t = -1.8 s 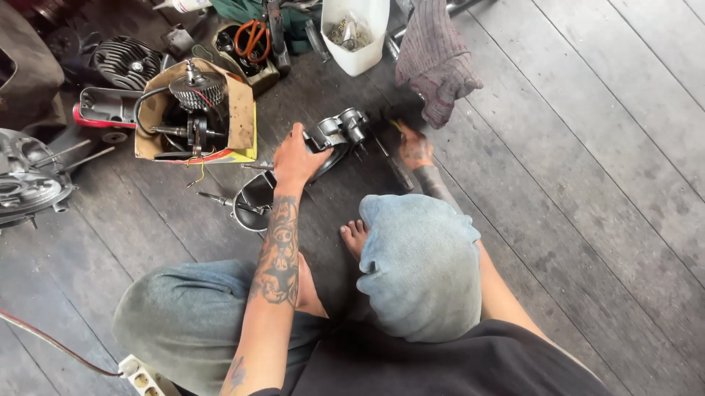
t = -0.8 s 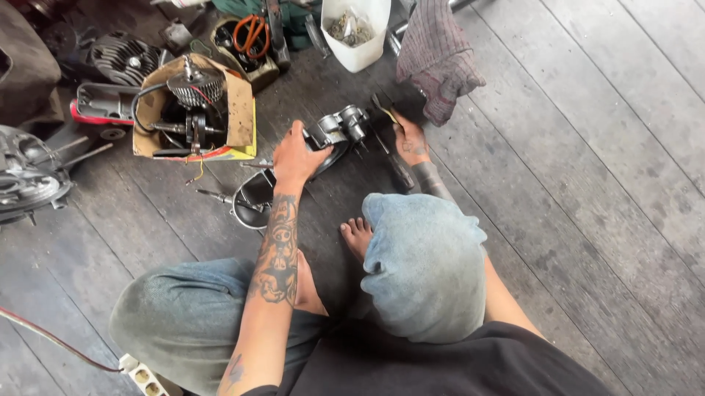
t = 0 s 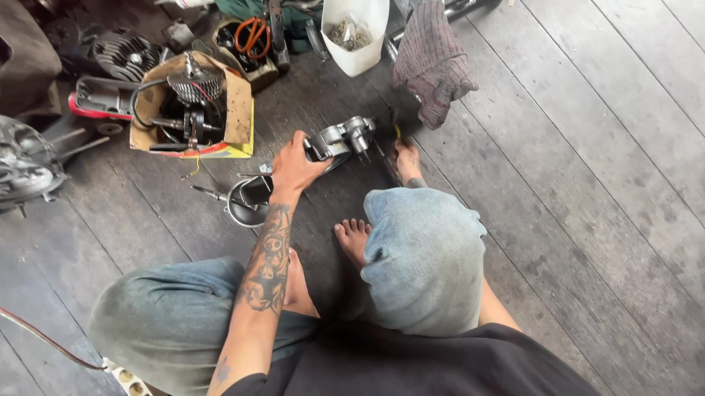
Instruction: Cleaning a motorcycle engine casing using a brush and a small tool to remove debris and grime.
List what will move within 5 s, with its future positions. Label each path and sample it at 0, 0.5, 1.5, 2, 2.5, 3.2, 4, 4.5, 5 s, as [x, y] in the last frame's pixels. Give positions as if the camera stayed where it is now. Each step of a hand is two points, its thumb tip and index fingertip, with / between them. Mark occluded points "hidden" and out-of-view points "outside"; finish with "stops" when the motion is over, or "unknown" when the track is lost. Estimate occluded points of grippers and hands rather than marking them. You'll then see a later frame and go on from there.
silver engine casing half: [331, 146] [329, 105] [323, 129] [307, 137] [308, 131] [315, 135] [300, 123] [307, 126] [306, 128]
yellow-handled brush: [397, 130] [405, 82] [369, 74] [350, 91] [368, 99] [344, 190] stops
dark-handled metal scraper tool: [389, 166] [389, 166] [389, 166] hidden hidden [389, 164] [335, 152] [327, 136] [328, 143]
left hand: [332, 158]/[305, 141] [314, 153]/[283, 138] [332, 181]/[299, 176] [308, 194]/[276, 164] [307, 149]/[279, 138] [311, 147]/[286, 141] [298, 141]/[287, 138] [302, 141]/[290, 146] [303, 144]/[289, 149]
right hand: [396, 140]/[397, 143] [392, 72]/[395, 63] [344, 88]/[360, 82] [323, 114]/[336, 90] [346, 116]/[358, 98] [348, 230]/[353, 225] [349, 180]/[335, 143] [340, 168]/[326, 139] [340, 167]/[324, 142]

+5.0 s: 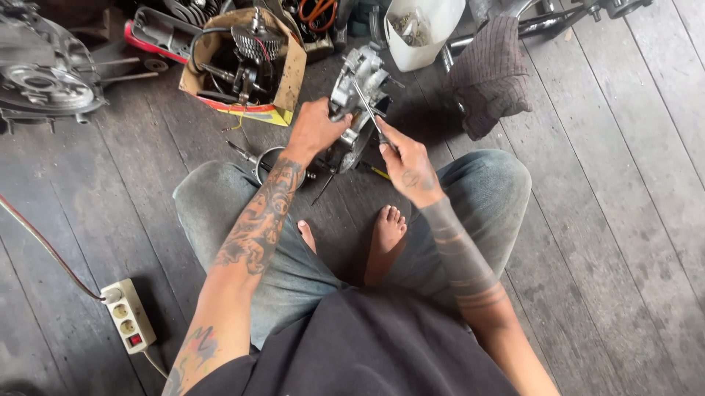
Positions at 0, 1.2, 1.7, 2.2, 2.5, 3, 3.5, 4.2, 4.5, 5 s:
dark-handled metal scraper tool: [374, 122] [381, 113] [386, 117] [385, 112] [388, 112] [384, 116] [386, 118] [414, 117] [417, 110] [395, 113]
left hand: [348, 118]/[331, 121] [350, 118]/[334, 122] [349, 116]/[333, 123] [351, 114]/[338, 120] [351, 115]/[338, 120] [353, 115]/[339, 120] [354, 115]/[341, 119] [354, 120]/[341, 120] [355, 122]/[343, 118] [357, 121]/[347, 116]
right hand: [384, 147]/[375, 119] [391, 147]/[383, 115] [398, 148]/[387, 117] [396, 148]/[386, 116] [398, 149]/[389, 116] [395, 149]/[384, 120] [398, 150]/[388, 121] [417, 142]/[415, 117] [421, 131]/[416, 111] [405, 143]/[399, 111]

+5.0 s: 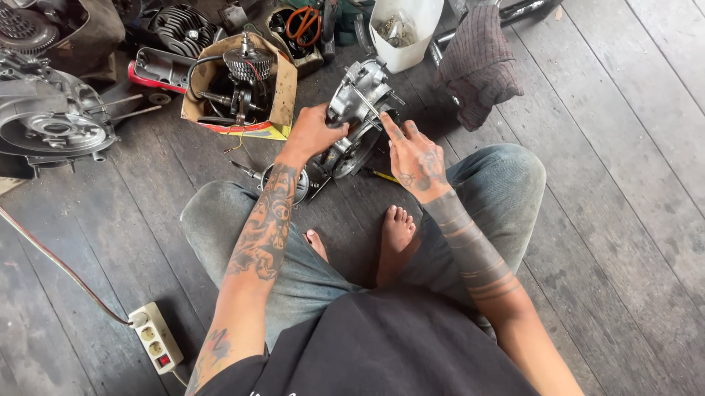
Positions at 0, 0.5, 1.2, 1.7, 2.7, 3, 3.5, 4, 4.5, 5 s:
silver engine casing half: [355, 112] [355, 110] [357, 111] [355, 111] [373, 107] [372, 103] [378, 104] [374, 106] [382, 100] [381, 99]
dark-handled metal scraper tool: [379, 117] [373, 118] [365, 133] [382, 130] [390, 119] [400, 114] [390, 117] [400, 127] [387, 133] [391, 133]
left hand: [346, 128]/[336, 125] [347, 126]/[336, 126] [351, 129]/[338, 130] [350, 125]/[336, 127] [378, 137]/[359, 127] [374, 131]/[360, 125] [373, 132]/[361, 126] [374, 134]/[360, 127] [380, 131]/[363, 127] [381, 130]/[364, 126]
right hand: [394, 144]/[383, 114] [388, 149]/[376, 114] [385, 157]/[367, 132] [409, 152]/[386, 122] [420, 141]/[395, 113] [424, 138]/[409, 115] [413, 141]/[404, 128] [427, 153]/[404, 125] [409, 161]/[391, 127] [411, 159]/[394, 122]

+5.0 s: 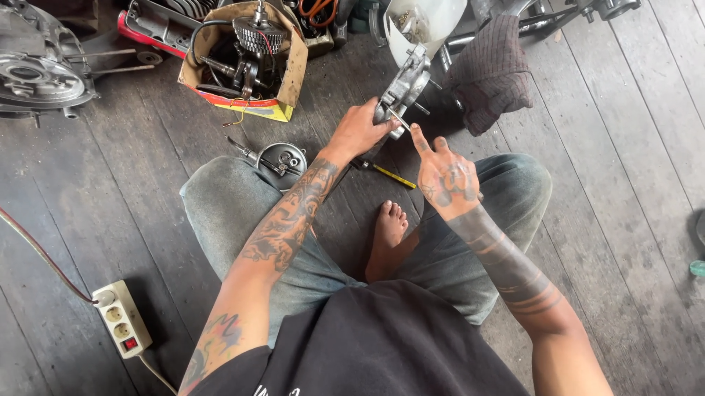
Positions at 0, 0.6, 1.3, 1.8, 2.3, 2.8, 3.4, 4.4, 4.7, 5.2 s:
dark-handled metal scraper tool: [410, 130] [405, 129] [404, 131] [432, 127] [412, 131] [441, 124] [414, 133] [435, 120] [419, 131] [404, 134]
left hand: [398, 125]/[378, 119] [398, 127]/[379, 119] [397, 125]/[376, 116] [405, 131]/[376, 118] [404, 138]/[379, 116] [400, 137]/[379, 115] [397, 143]/[379, 119] [394, 143]/[381, 118] [393, 138]/[375, 116] [391, 136]/[373, 115]
right hand: [426, 158]/[416, 119] [426, 156]/[412, 124] [422, 157]/[408, 130] [447, 158]/[435, 131] [429, 152]/[415, 128] [447, 155]/[441, 133] [430, 150]/[419, 128] [451, 137]/[436, 112] [430, 145]/[420, 127] [411, 148]/[403, 132]

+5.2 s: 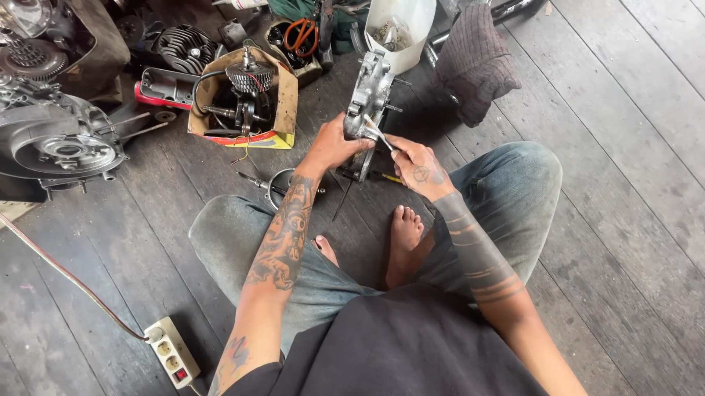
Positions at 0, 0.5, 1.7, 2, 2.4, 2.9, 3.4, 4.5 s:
dark-handled metal scraper tool: [387, 143] [391, 138] [390, 149] [390, 151] [402, 134] [400, 132] [399, 133] [490, 106]
right hand: [396, 154]/[386, 141] [400, 151]/[387, 138] [397, 154]/[385, 142] [396, 159]/[384, 147] [415, 147]/[397, 130] [416, 145]/[397, 126] [415, 144]/[395, 126] [485, 115]/[498, 84]

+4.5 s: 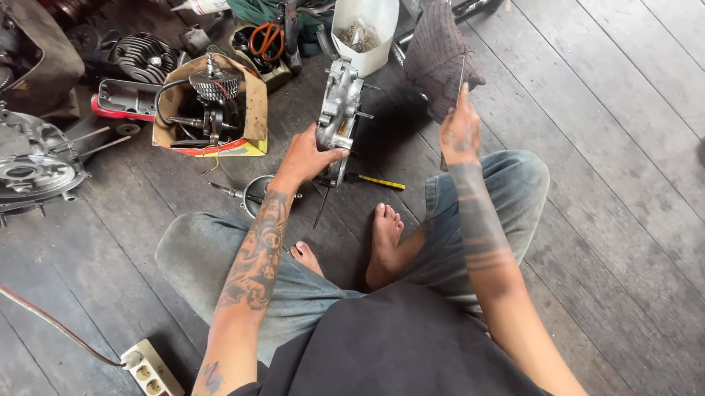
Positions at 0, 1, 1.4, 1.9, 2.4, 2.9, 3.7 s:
dark-handled metal scraper tool: [457, 105] [443, 129] [447, 109] [434, 143] [439, 135] [438, 126] [365, 139]
right hand: [453, 113]/[463, 83] [450, 116]/[445, 119] [438, 125]/[449, 104] [432, 159]/[437, 135] [430, 159]/[438, 134] [451, 110]/[446, 112] [373, 153]/[358, 132]

